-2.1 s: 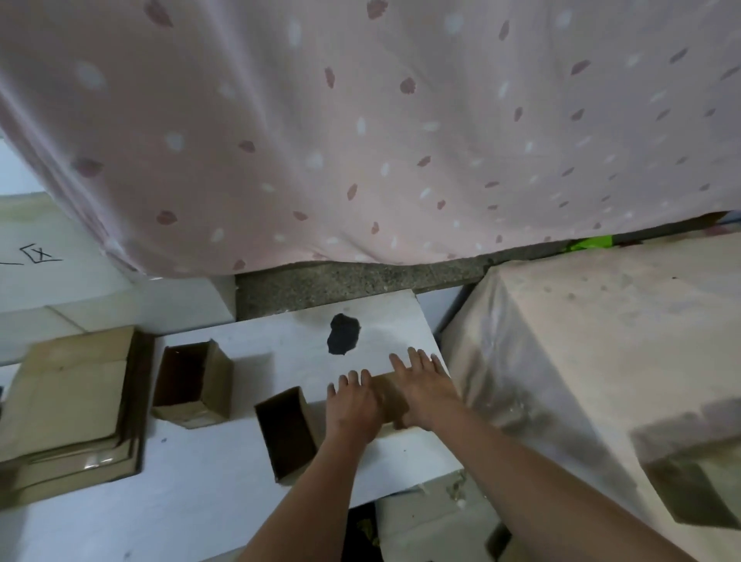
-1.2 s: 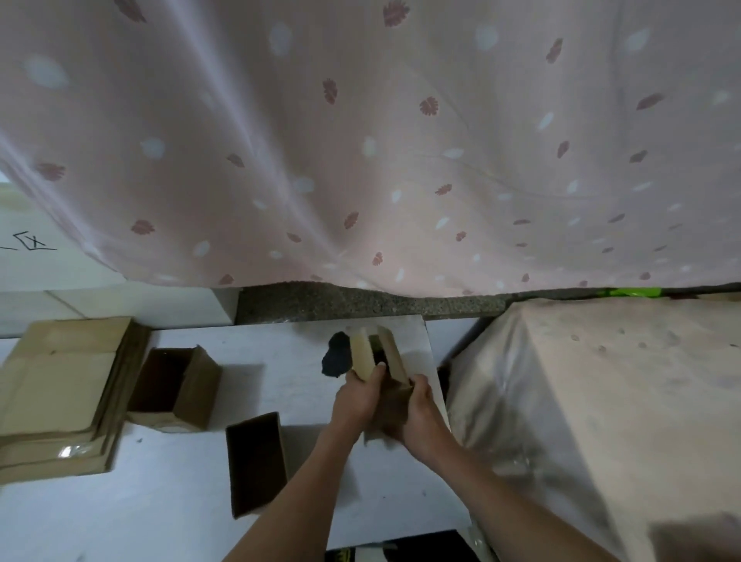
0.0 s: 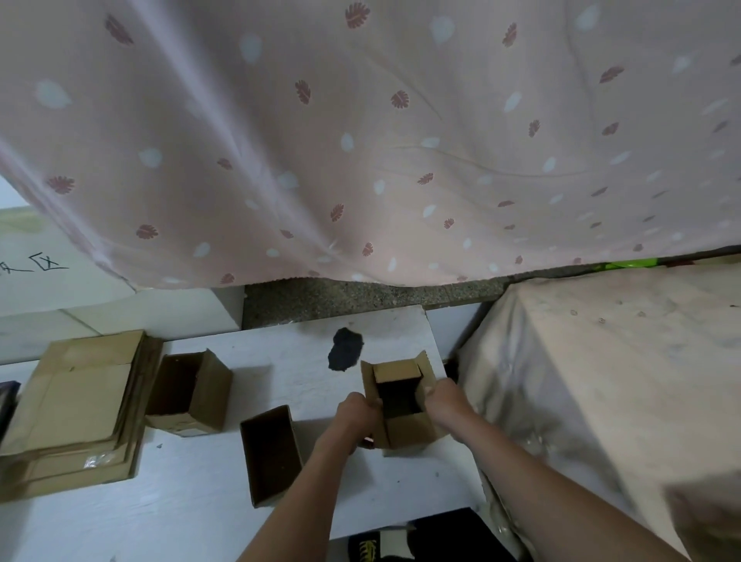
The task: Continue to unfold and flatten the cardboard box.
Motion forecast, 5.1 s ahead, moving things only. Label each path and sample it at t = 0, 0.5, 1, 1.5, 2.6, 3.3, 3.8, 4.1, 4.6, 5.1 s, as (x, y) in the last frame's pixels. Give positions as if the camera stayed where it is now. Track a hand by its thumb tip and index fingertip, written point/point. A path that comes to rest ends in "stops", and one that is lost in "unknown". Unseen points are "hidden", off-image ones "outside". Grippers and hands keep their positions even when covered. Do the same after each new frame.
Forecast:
small brown cardboard box: (401, 403) (415, 421) (419, 418) (413, 416) (394, 406) (393, 405) (396, 408) (397, 414) (386, 388) (387, 416)
left hand: (379, 398)/(372, 406) (405, 411)/(381, 418) (385, 397)/(368, 387) (376, 377)/(394, 395) (386, 411)/(373, 387) (388, 407)/(376, 384) (404, 415)/(375, 379) (404, 423)/(373, 379) (375, 413)/(315, 397) (348, 429)/(338, 433)
right hand: (430, 390)/(430, 396) (416, 394)/(467, 364) (449, 402)/(438, 396) (449, 371)/(447, 388) (404, 405)/(410, 378) (403, 408)/(411, 381) (398, 372)/(406, 362) (399, 381)/(407, 371) (411, 366)/(415, 369) (424, 393)/(426, 404)

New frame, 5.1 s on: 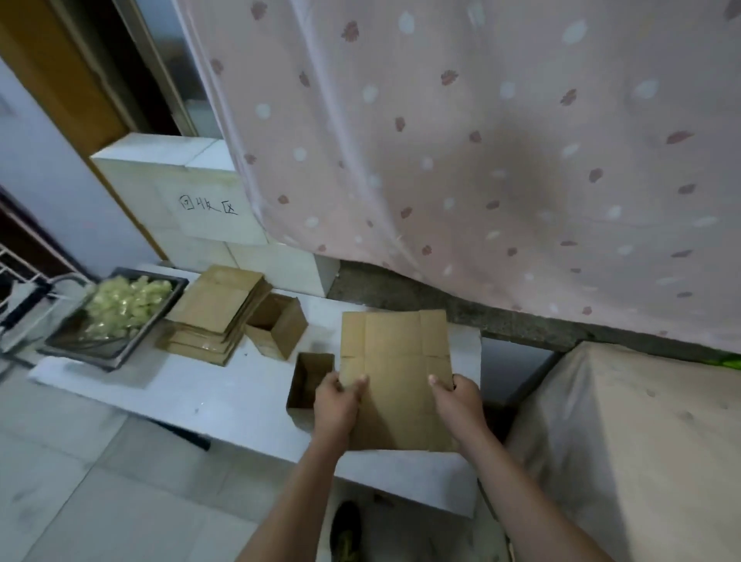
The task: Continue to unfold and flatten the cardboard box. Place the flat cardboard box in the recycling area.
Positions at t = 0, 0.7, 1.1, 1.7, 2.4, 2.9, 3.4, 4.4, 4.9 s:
small brown cardboard box: (396, 379) (233, 415) (136, 406) (117, 324) (160, 283) (176, 288) (194, 291) (212, 296) (215, 299)
left hand: (362, 373)/(356, 375) (194, 416)/(183, 420) (102, 411)/(96, 415) (84, 325)/(77, 327) (143, 281)/(139, 281) (167, 285)/(169, 286) (178, 293)/(179, 283) (213, 298)/(216, 282) (214, 301)/(219, 287)
right hand: (432, 374)/(431, 385) (269, 395)/(280, 394) (172, 383)/(189, 380) (147, 308)/(180, 308) (182, 279)/(196, 286) (191, 286)/(205, 292) (212, 290)/(225, 293) (222, 297)/(239, 283) (218, 299)/(235, 287)

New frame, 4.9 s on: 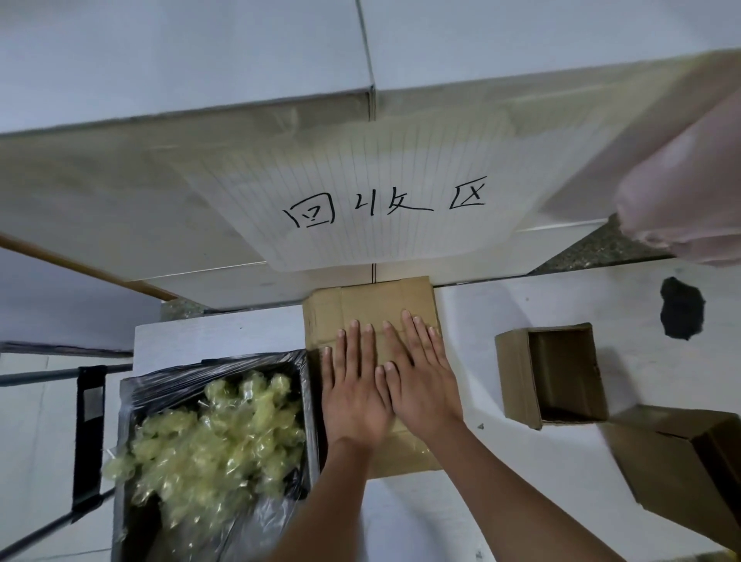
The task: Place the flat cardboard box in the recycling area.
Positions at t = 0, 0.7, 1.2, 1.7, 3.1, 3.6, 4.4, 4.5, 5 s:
small brown cardboard box: (681, 469) (681, 469) (681, 469) (681, 469) (687, 461) (654, 447) (739, 419) outside outside
small brown cardboard box: (551, 375) (551, 375) (551, 375) (551, 375) (551, 375) (547, 365) (639, 422) (665, 436) (732, 479)
left hand: (376, 365)/(359, 330) (393, 391)/(368, 350) outside/(446, 507) outside (688, 490)/(626, 432) (617, 398)/(552, 347) (703, 469)/(651, 415) (733, 486)/(680, 433) outside
right hand: (389, 360)/(395, 322) (419, 382)/(436, 343) outside/(562, 530) outside outside (685, 468)/(719, 396) outside outside outside

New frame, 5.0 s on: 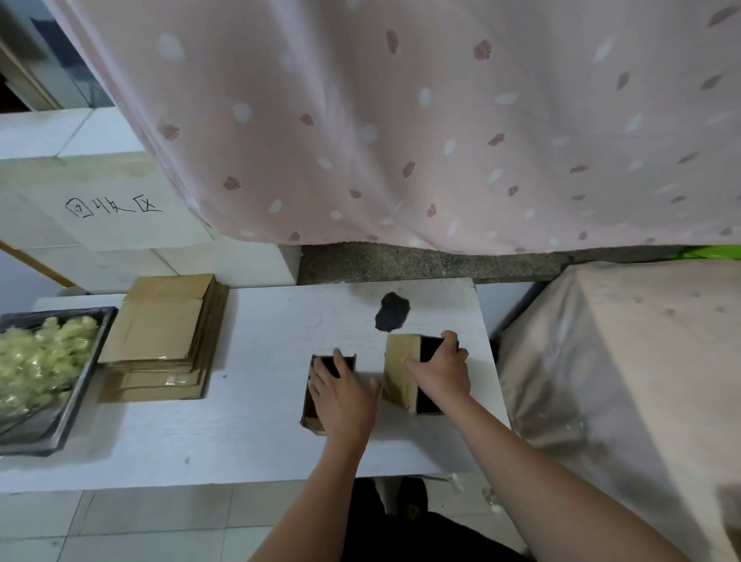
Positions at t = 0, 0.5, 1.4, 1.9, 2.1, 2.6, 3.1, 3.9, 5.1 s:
small brown cardboard box: (417, 372) (431, 340) (438, 375) (438, 389) (436, 390) (436, 392) (435, 392) (421, 394) (425, 389)
left hand: (372, 375)/(331, 351) (420, 327)/(404, 345) (434, 388)/(432, 342) (452, 402)/(428, 358) (447, 401)/(426, 361) (446, 400)/(424, 359) (451, 401)/(435, 361) (447, 411)/(456, 361) (400, 405)/(414, 354)
right hand: (404, 358)/(441, 335) (442, 327)/(452, 339) (445, 396)/(445, 346) (441, 394)/(440, 371) (441, 391)/(443, 380) (454, 381)/(450, 380) (459, 383)/(457, 385) (468, 387)/(468, 384) (440, 383)/(442, 384)

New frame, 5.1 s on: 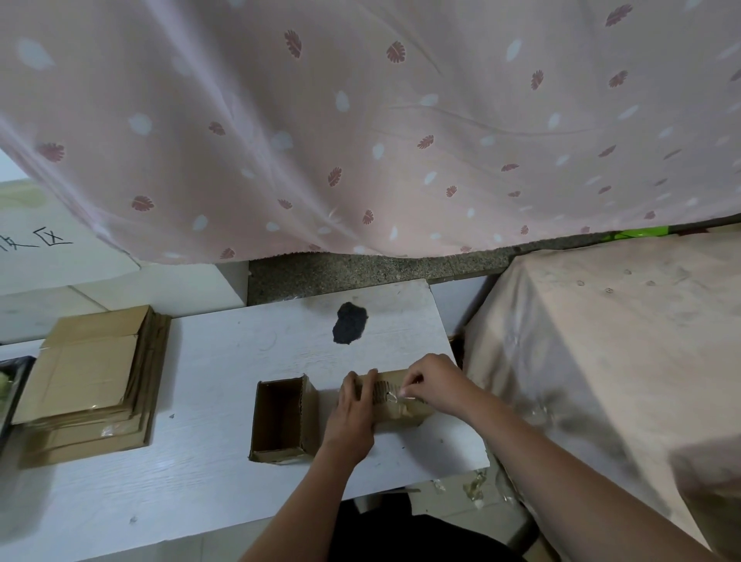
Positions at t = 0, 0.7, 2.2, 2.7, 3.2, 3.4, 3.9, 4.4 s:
small brown cardboard box: (388, 401) (389, 403) (391, 400) (389, 397) (387, 397) (389, 396) (387, 399) (401, 389)
strip of clear packing tape: (399, 395) (393, 405) (408, 403) (421, 390) (421, 397) (428, 386) (434, 393) (427, 375)
left hand: (363, 421)/(372, 366) (400, 409)/(377, 368) (401, 407)/(378, 366) (399, 409)/(386, 371) (418, 406)/(397, 369) (414, 406)/(397, 370) (419, 422)/(395, 373) (400, 416)/(391, 360)
right hand: (400, 394)/(402, 395) (395, 408)/(396, 402) (415, 396)/(415, 395) (432, 390)/(436, 385) (426, 396)/(427, 386) (434, 393)/(440, 382) (429, 407)/(431, 394) (430, 384)/(424, 381)

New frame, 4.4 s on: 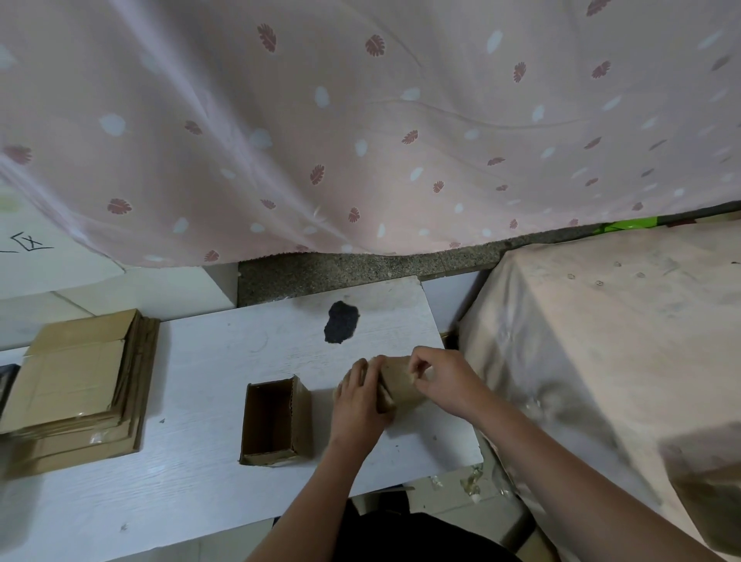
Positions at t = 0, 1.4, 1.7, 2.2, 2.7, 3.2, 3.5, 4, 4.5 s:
strip of clear packing tape: (417, 373) (396, 402) (401, 401) (403, 384) (412, 387) (408, 378) (358, 361) (160, 407) outside
left hand: (392, 414)/(382, 358) (357, 427)/(358, 374) (356, 426)/(354, 371) (404, 404)/(383, 365) (406, 406)/(380, 366) (390, 400)/(371, 363) (318, 375)/(296, 346) (89, 445)/(81, 429) outside
right hand: (421, 381)/(414, 379) (385, 411)/(387, 393) (403, 407)/(406, 399) (400, 397)/(391, 374) (405, 395)/(413, 386) (397, 376)/(403, 377) (353, 364)/(350, 365) (148, 415)/(153, 395) outside

